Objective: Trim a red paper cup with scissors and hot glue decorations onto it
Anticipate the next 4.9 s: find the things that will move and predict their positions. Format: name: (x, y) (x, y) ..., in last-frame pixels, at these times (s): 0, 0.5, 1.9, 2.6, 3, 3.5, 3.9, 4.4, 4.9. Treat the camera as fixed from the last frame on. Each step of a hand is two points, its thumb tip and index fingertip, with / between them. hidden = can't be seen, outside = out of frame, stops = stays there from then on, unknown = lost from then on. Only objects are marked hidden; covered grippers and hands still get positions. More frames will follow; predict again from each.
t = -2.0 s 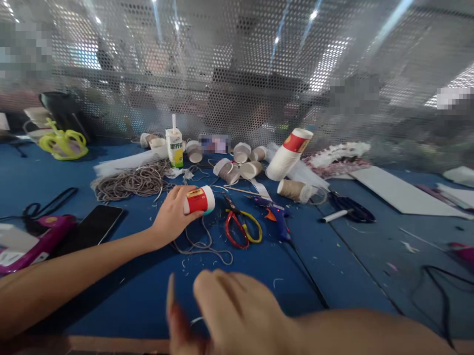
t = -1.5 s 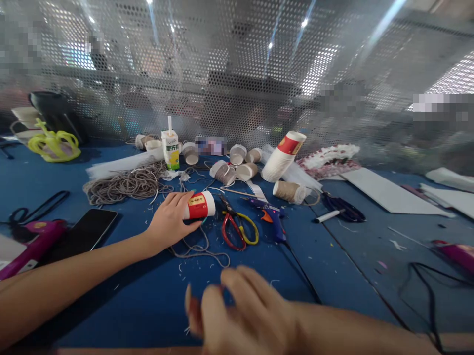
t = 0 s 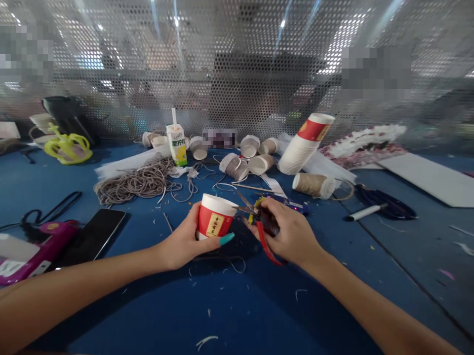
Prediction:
red and white paper cup: (216, 219) (216, 227) (218, 228) (218, 228) (218, 228) (218, 229) (218, 230) (218, 231) (217, 227)
red and yellow handled scissors: (261, 222) (255, 227) (257, 234) (258, 234) (256, 235) (256, 233) (257, 233) (258, 238) (256, 230)
left hand: (223, 239)/(214, 207) (223, 249)/(216, 211) (223, 251)/(217, 211) (223, 252)/(219, 215) (223, 252)/(218, 214) (223, 251)/(218, 213) (223, 252)/(217, 215) (221, 254)/(218, 220) (222, 247)/(212, 210)
right hand: (250, 221)/(258, 213) (254, 226)/(253, 215) (256, 230)/(253, 220) (262, 229)/(257, 225) (258, 231)/(258, 225) (258, 231)/(254, 216) (256, 231)/(253, 214) (263, 232)/(255, 226) (256, 229)/(259, 221)

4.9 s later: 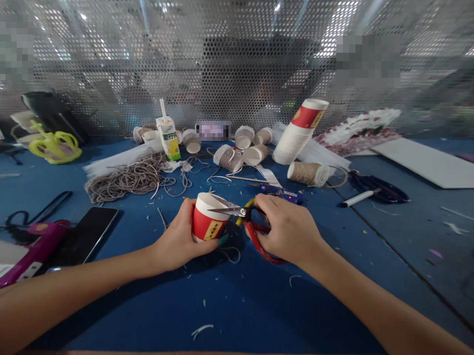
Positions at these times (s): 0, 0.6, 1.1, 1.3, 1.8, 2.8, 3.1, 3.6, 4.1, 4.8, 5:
red and yellow handled scissors: (250, 220) (249, 225) (250, 223) (252, 221) (248, 225) (248, 223) (246, 224) (247, 228) stops
right hand: (250, 219)/(253, 210) (249, 222)/(248, 215) (247, 220)/(253, 220) (245, 219)/(253, 212) (245, 222)/(246, 216) (242, 223)/(251, 218) (242, 225)/(247, 220) (241, 225)/(248, 225) (237, 227)/(245, 218) (248, 227)/(249, 226) (250, 228)/(251, 229)

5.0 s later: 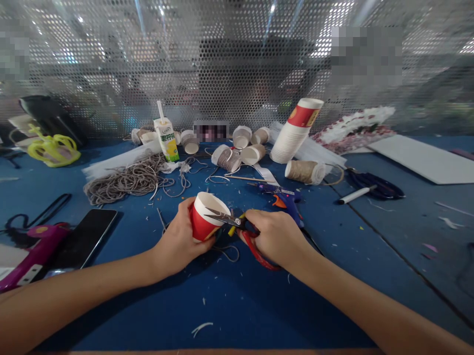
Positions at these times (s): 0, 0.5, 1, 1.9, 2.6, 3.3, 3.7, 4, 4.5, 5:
red and white paper cup: (209, 217) (209, 217) (210, 218) (217, 236) (219, 243) (220, 243) (218, 238) (218, 240) (218, 234) (219, 239)
left hand: (212, 234)/(198, 199) (212, 237)/(198, 201) (213, 237)/(197, 200) (213, 257)/(213, 213) (211, 268)/(218, 218) (208, 276)/(221, 230) (211, 270)/(223, 219) (211, 268)/(220, 222) (213, 261)/(221, 214) (213, 264)/(221, 219)
right hand: (248, 227)/(249, 227) (240, 229)/(246, 225) (248, 228)/(248, 231) (245, 218)/(249, 217) (249, 221)/(247, 221) (248, 218)/(252, 221) (247, 221)/(250, 220) (245, 221)/(250, 214) (245, 220)/(250, 213) (252, 220)/(250, 217)

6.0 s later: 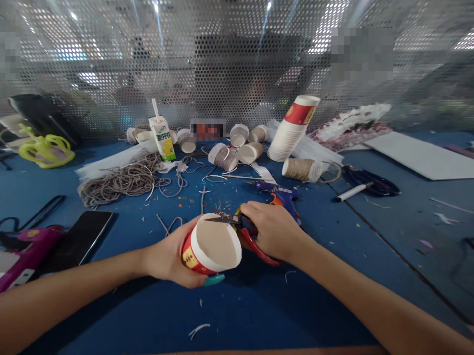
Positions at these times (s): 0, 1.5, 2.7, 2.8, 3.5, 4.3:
red and white paper cup: (212, 245) (213, 242) (209, 252) (208, 251) (210, 222) (211, 234)
left hand: (210, 284)/(223, 223) (207, 282)/(220, 224) (193, 287)/(222, 242) (190, 288)/(222, 243) (204, 252)/(210, 202) (211, 264)/(217, 217)
right hand: (244, 225)/(244, 221) (256, 222)/(247, 226) (251, 227)/(245, 228) (249, 226)/(244, 228) (249, 217)/(247, 220) (252, 223)/(246, 221)

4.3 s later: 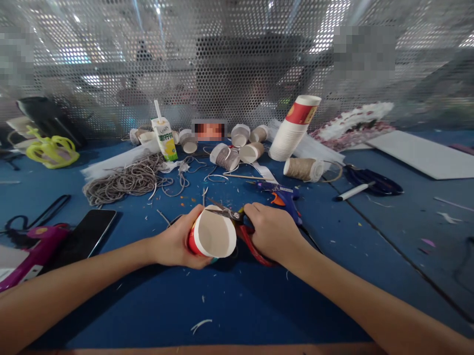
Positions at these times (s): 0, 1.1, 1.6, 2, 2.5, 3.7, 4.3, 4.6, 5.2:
red and white paper cup: (213, 233) (213, 235) (212, 234) (213, 242) (213, 239) (214, 235) (211, 233) (211, 237) (212, 243)
left hand: (212, 262)/(218, 216) (213, 262)/(219, 214) (213, 261)/(216, 222) (209, 270)/(222, 220) (207, 268)/(217, 228) (214, 263)/(216, 220) (210, 264)/(220, 218) (208, 268)/(221, 223) (206, 273)/(219, 229)
right hand: (253, 222)/(248, 220) (245, 221)/(248, 220) (249, 220)/(249, 222) (246, 224)/(246, 223) (252, 222)/(248, 223) (247, 224)/(249, 221) (241, 220)/(248, 221) (241, 224)/(245, 222) (252, 223)/(246, 223)

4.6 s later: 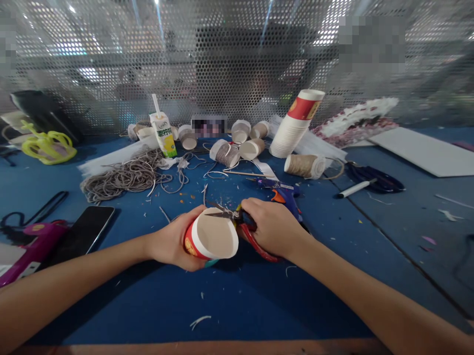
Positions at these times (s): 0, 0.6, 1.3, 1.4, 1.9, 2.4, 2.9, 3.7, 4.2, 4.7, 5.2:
red and white paper cup: (211, 235) (212, 240) (211, 248) (211, 245) (212, 226) (212, 228) (212, 239) (213, 231) (213, 237) (213, 230) (213, 231)
red and yellow handled scissors: (243, 223) (243, 226) (241, 231) (242, 228) (242, 219) (243, 220) (242, 225) (243, 221) (242, 224) (249, 215) (245, 219)
left hand: (208, 265)/(220, 220) (206, 270)/(219, 226) (200, 279)/(222, 235) (201, 277)/(223, 228) (213, 249)/(214, 208) (211, 250)/(212, 213) (208, 264)/(216, 223) (210, 259)/(219, 218) (206, 268)/(216, 224) (205, 262)/(224, 217) (205, 264)/(222, 212)
right hand: (241, 221)/(245, 219) (253, 220)/(246, 220) (248, 224)/(242, 224) (250, 221)/(243, 223) (239, 216)/(246, 215) (255, 219)/(247, 218) (252, 221)/(246, 220) (249, 218)/(246, 212) (253, 221)/(246, 219) (240, 214)/(246, 213) (250, 216)/(247, 210)

